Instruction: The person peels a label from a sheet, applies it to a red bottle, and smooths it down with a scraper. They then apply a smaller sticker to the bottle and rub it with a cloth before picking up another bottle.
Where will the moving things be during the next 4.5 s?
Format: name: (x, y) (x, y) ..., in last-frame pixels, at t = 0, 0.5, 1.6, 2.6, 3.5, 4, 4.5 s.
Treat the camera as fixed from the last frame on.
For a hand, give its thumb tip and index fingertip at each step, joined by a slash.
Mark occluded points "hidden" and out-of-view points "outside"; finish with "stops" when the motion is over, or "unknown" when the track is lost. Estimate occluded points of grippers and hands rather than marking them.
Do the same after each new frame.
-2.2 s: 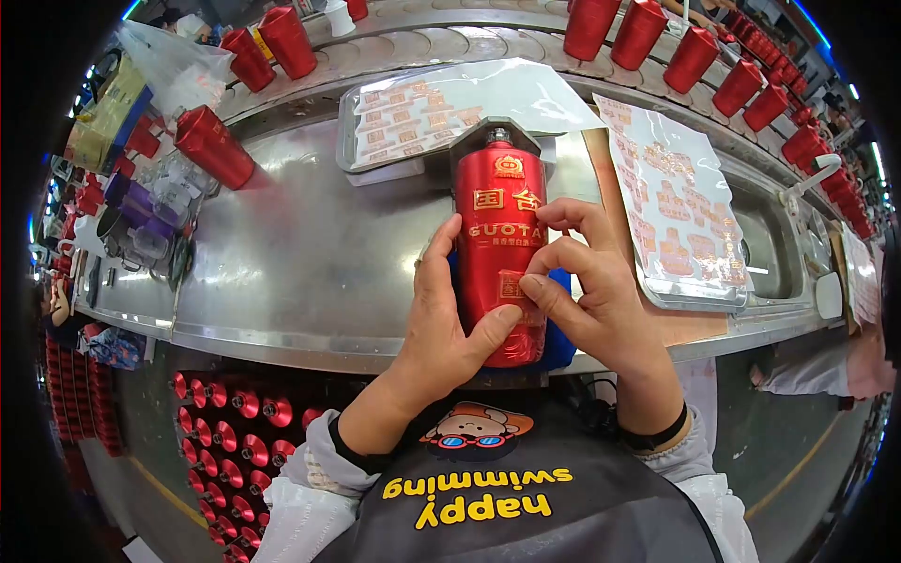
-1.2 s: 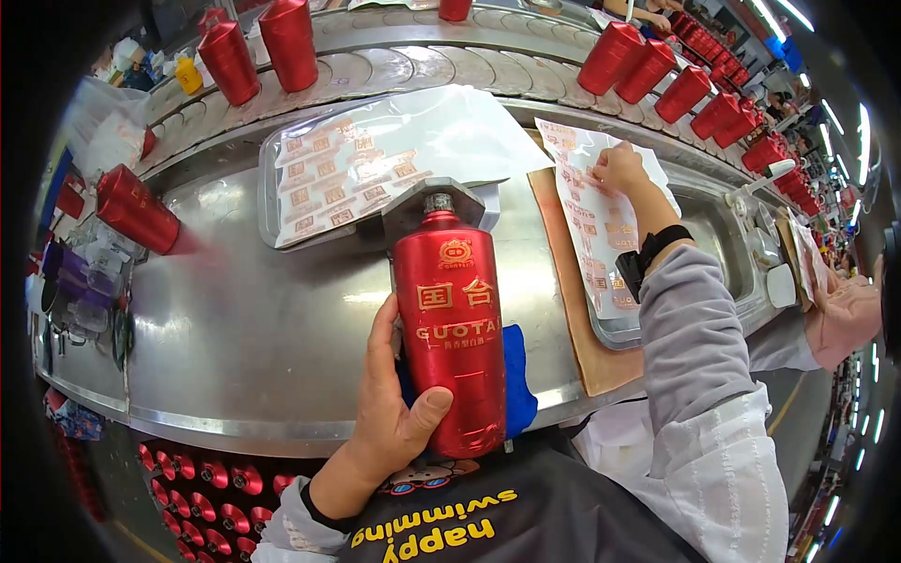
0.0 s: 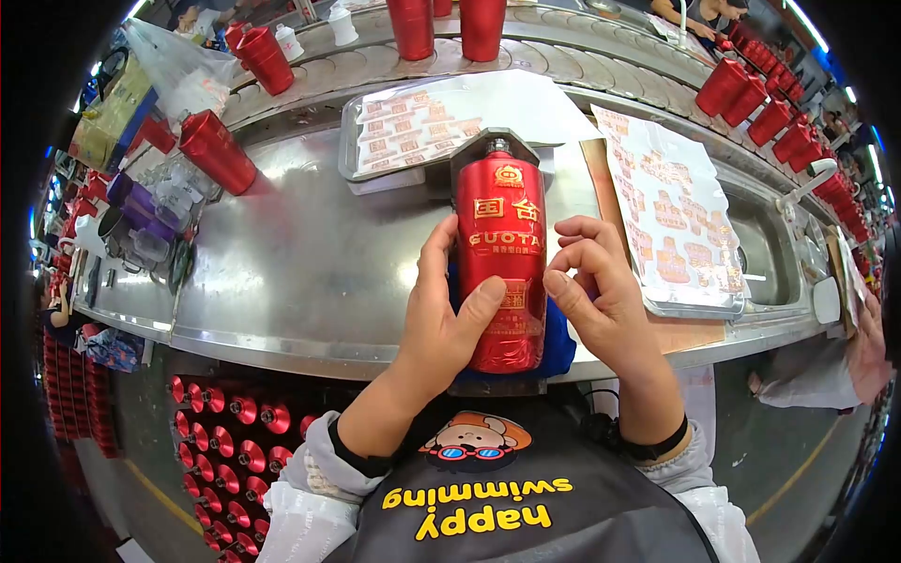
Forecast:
left hand: (502, 283)/(457, 220) (513, 289)/(459, 216) (518, 280)/(461, 213) (517, 289)/(462, 214) (504, 271)/(460, 213) (500, 352)/(517, 283) (495, 370)/(514, 325)
right hand: (544, 283)/(550, 278) (531, 311)/(550, 294) (529, 323)/(551, 295) (568, 295)/(557, 273) (551, 323)/(528, 286) (571, 299)/(578, 276) (562, 311)/(566, 290)

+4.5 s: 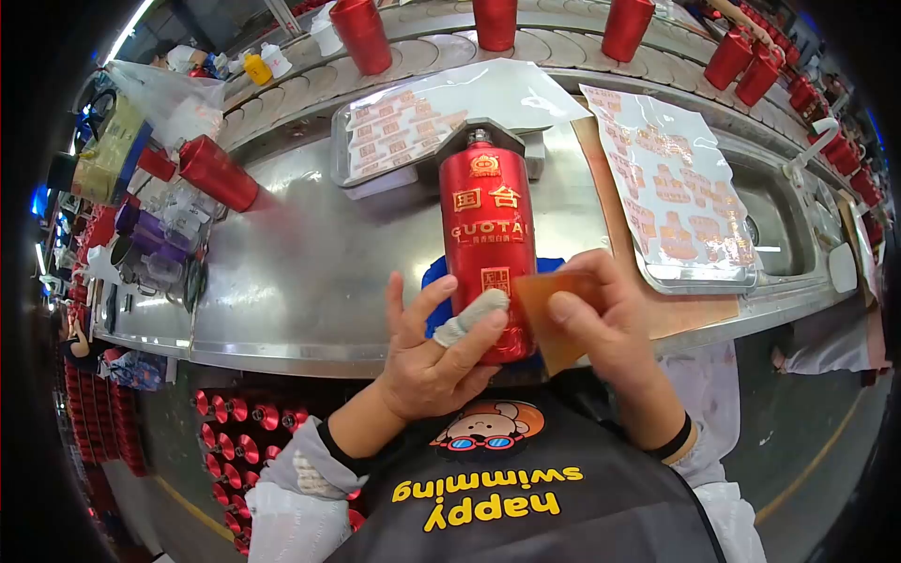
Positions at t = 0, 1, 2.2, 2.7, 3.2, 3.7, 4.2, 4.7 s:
red bottle: (487, 248) (489, 243) (466, 280) (239, 170) (267, 153) (255, 154) stops
red bottle: (728, 59) (728, 59) (728, 59) (728, 59) (632, 11) (625, 64) (478, 259) (483, 251)
yellow scraper: (552, 317) (583, 299) (700, 234) hidden hidden hidden (565, 215) hidden
small gold sticker: (496, 287) (497, 285) (447, 358) hidden hidden hidden hidden hidden
left hand: (492, 360)/(504, 314) (511, 394)/(535, 334) (382, 147)/(418, 159) (226, 121)/(223, 123) (226, 122)/(208, 110) (417, 103)/(461, 64) (453, 188)/(490, 203) (475, 206)/(445, 171)
right hand: (552, 297)/(556, 274) (589, 283)/(592, 268) (710, 217)/(712, 193) (657, 0)/outside (664, 9)/(676, 12) outside (540, 171)/(523, 164) (722, 173)/(703, 162)

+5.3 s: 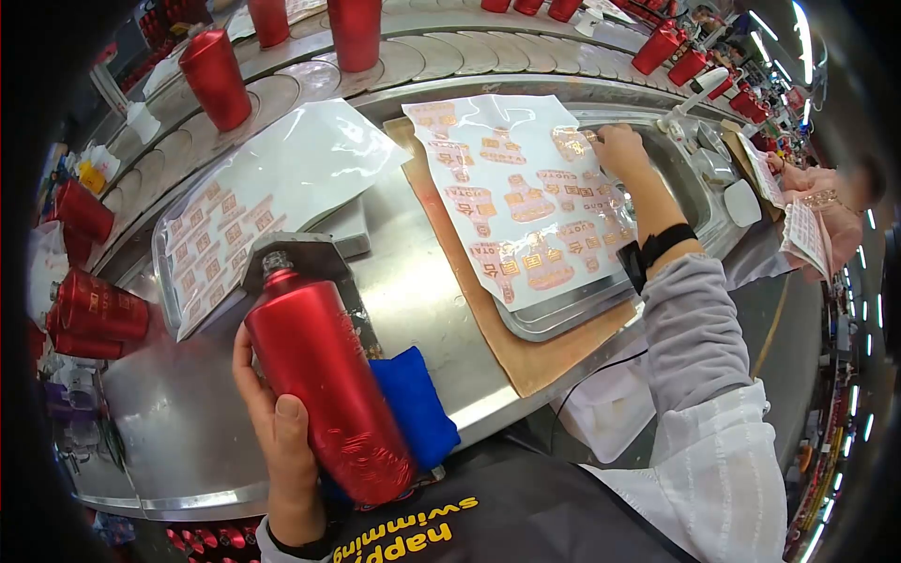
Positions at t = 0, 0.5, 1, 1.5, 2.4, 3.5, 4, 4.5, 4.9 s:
red bottle: (327, 383) (329, 382) (336, 372) (308, 388) (353, 348) (345, 363) stops
gold Guotai label: (572, 142) (553, 119) (529, 139) (519, 164) (460, 302) (309, 375) (310, 367) (306, 365) (312, 360)
left hand: (285, 400)/(252, 319) (284, 397)/(249, 320) (283, 403)/(251, 320) (282, 399)/(258, 323) (386, 479)/(304, 438) (312, 409)/(245, 327) (287, 381)/(251, 312) (278, 378)/(251, 310) (299, 395)/(248, 309)
right hand: (594, 150)/(591, 145) (560, 112)/(570, 114) (545, 122)/(552, 120) (635, 211)/(637, 204) (516, 279)/(531, 270) (300, 336)/(315, 320) (294, 331)/(316, 314) (293, 323)/(306, 307) (334, 366)/(338, 276)

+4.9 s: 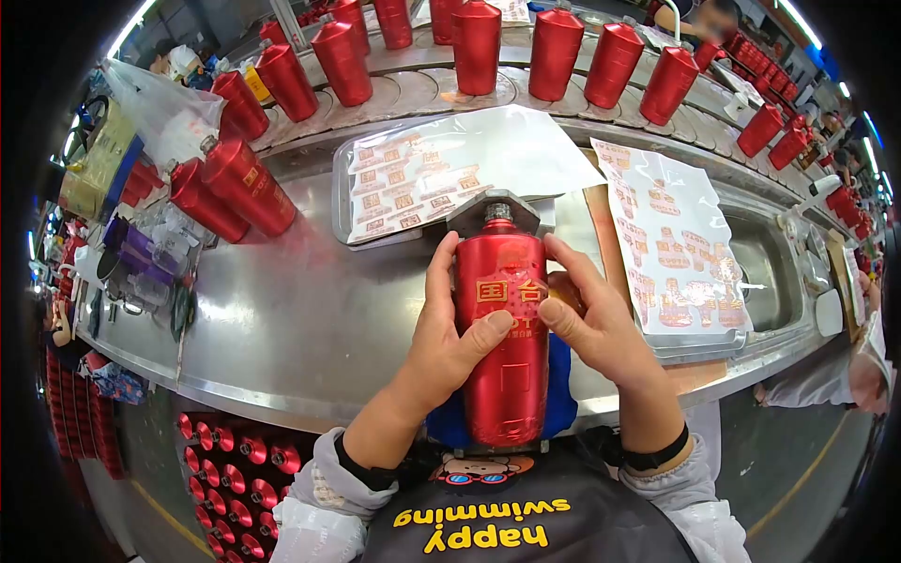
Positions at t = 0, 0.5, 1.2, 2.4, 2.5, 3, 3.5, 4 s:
left hand: (507, 314)/(458, 238) (481, 292)/(458, 237) (483, 272)/(463, 227) (483, 301)/(453, 239) (475, 294)/(456, 239) (468, 284)/(458, 240) (477, 276)/(462, 237) (502, 243)/(487, 222)
right hand: (538, 305)/(547, 244) (535, 312)/(542, 249) (534, 313)/(543, 244) (537, 318)/(543, 248) (540, 312)/(543, 248) (532, 279)/(534, 242) (542, 271)/(531, 241) (538, 277)/(531, 242)

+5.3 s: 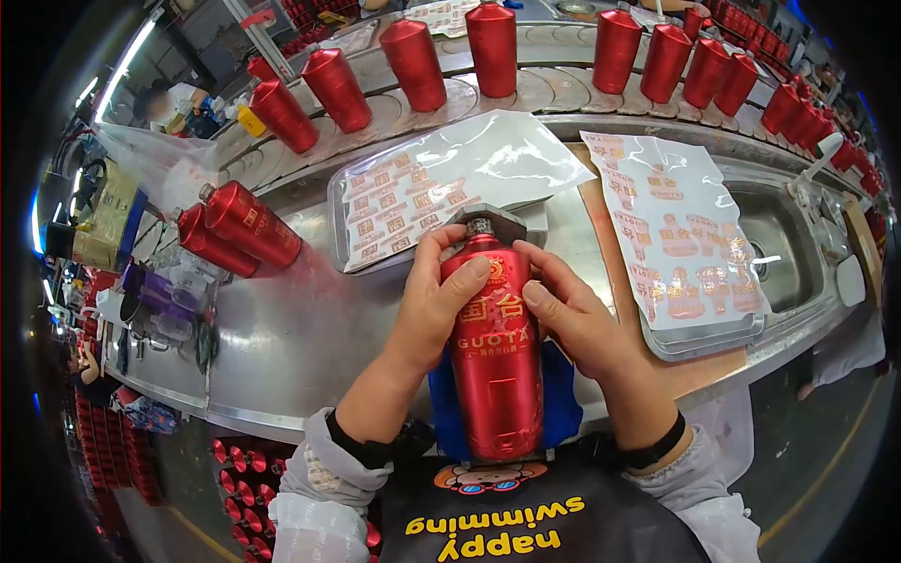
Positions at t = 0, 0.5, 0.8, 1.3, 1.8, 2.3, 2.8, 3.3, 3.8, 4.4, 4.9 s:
yellow scraper: hidden hidden hidden (546, 323) (534, 332) (556, 335) (561, 332) (531, 250) (573, 291) (530, 345) (487, 395)
left hand: (481, 259)/(470, 231) (477, 259)/(467, 231) (478, 259)/(467, 231) (519, 387)/(529, 293) (505, 413)/(480, 309) (485, 401)/(477, 307) (515, 408)/(532, 335) (491, 414)/(511, 340) (495, 296)/(517, 246) (421, 347)/(408, 276) (502, 461)/(441, 352)
right hand: (525, 285)/(514, 251) (508, 301)/(513, 249) (513, 300)/(513, 251) (542, 287)/(522, 260) (540, 312)/(540, 287) (558, 315)/(553, 304) (566, 311)/(563, 298) (531, 234)/(529, 214) (572, 272)/(572, 252) (479, 401)/(470, 382) (506, 395)/(487, 387)

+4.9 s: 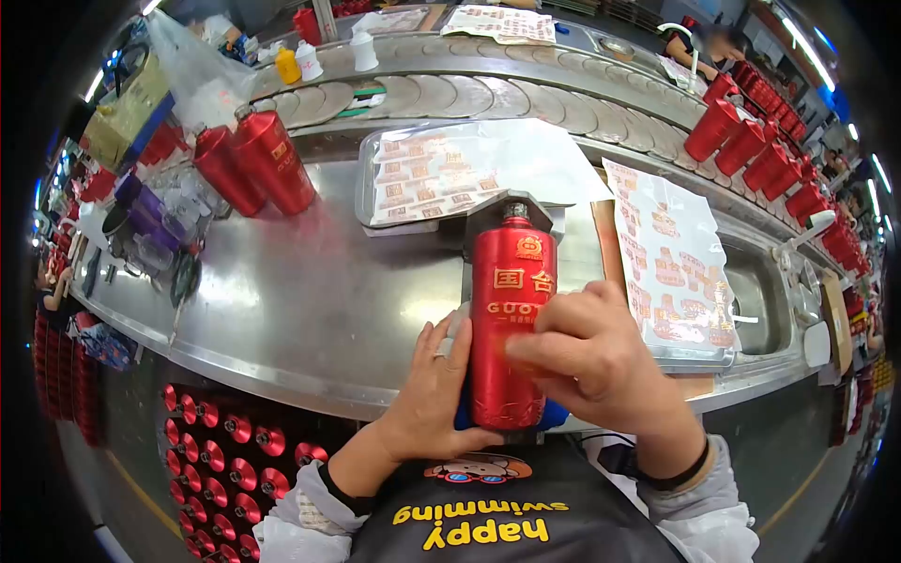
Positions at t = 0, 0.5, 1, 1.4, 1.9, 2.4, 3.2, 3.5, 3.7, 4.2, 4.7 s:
yellow scraper: (522, 353) (507, 289) (572, 310) (626, 302) hidden hidden hidden hidden hidden hidden hidden
small gold sticker: hidden hidden hidden hidden hidden (490, 137) (528, 377) (523, 354) (525, 356) (567, 323) (526, 368)
left hand: (507, 432)/(471, 313) (506, 430)/(470, 322) (490, 397)/(492, 289) (535, 409)/(557, 361) (464, 404)/(483, 339) (459, 385)/(470, 322) (455, 342)/(455, 287) (503, 359)/(467, 285) (516, 389)/(465, 289) (514, 419)/(481, 317) (516, 367)/(468, 286)
right hand: (537, 357)/(527, 343) (528, 294)/(531, 277) (583, 292)/(581, 284) (636, 282)/(634, 263) (506, 136)/(454, 141) (480, 129)/(484, 124) (544, 349)/(554, 336) (523, 341)/(538, 331) (535, 338)/(548, 330) (581, 327)/(595, 317) (533, 360)/(549, 349)

